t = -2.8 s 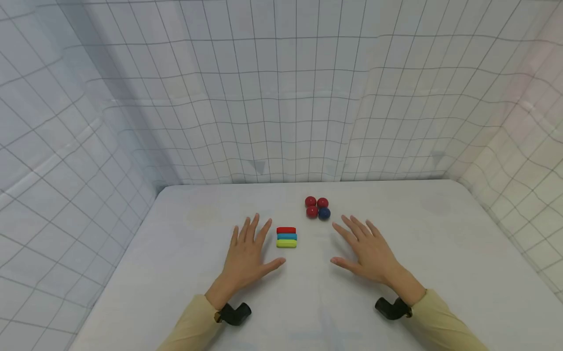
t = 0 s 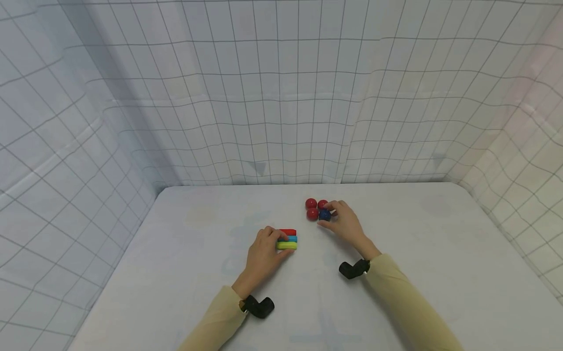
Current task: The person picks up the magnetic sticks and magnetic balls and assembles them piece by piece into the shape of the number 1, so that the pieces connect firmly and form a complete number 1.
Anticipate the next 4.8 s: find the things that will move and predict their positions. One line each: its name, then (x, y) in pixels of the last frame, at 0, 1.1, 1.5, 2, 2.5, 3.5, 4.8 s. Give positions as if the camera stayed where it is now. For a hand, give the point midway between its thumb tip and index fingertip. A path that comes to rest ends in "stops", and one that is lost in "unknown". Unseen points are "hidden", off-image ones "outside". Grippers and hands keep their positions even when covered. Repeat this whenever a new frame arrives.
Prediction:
yellow magnetic stick: (287, 246) (287, 247) (288, 248) (290, 248) (294, 250) (300, 251) (305, 249)
dark blue magnetic ball: (325, 214) (326, 218) (329, 220) (331, 222) stops
left hand: (281, 246) (279, 248) (281, 249) (283, 249) (286, 251) (294, 251) (298, 250)
right hand: (313, 217) (316, 220) (318, 220) (319, 222) stops

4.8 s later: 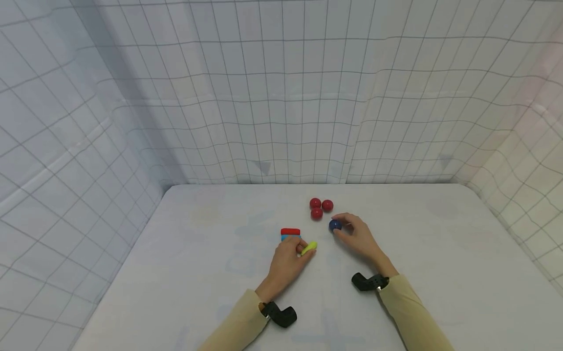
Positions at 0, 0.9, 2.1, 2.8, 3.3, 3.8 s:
yellow magnetic stick: (309, 249) (312, 248) (319, 243) stops
left hand: (302, 250) (306, 248) (312, 243) stops

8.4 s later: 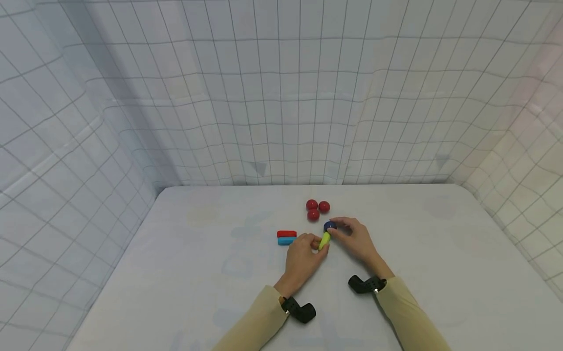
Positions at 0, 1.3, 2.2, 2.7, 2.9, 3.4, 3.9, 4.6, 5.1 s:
left hand: (316, 243) (316, 242) (309, 219) (305, 214) (305, 213) (306, 213) (305, 213) (305, 217) (306, 221)

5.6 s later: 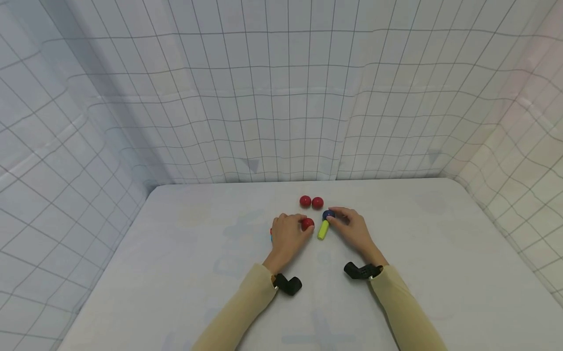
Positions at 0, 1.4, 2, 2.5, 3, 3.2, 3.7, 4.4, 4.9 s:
red magnetic ball: (308, 224) (309, 237) (310, 240) stops
left hand: (300, 222) (303, 236) (304, 239) stops

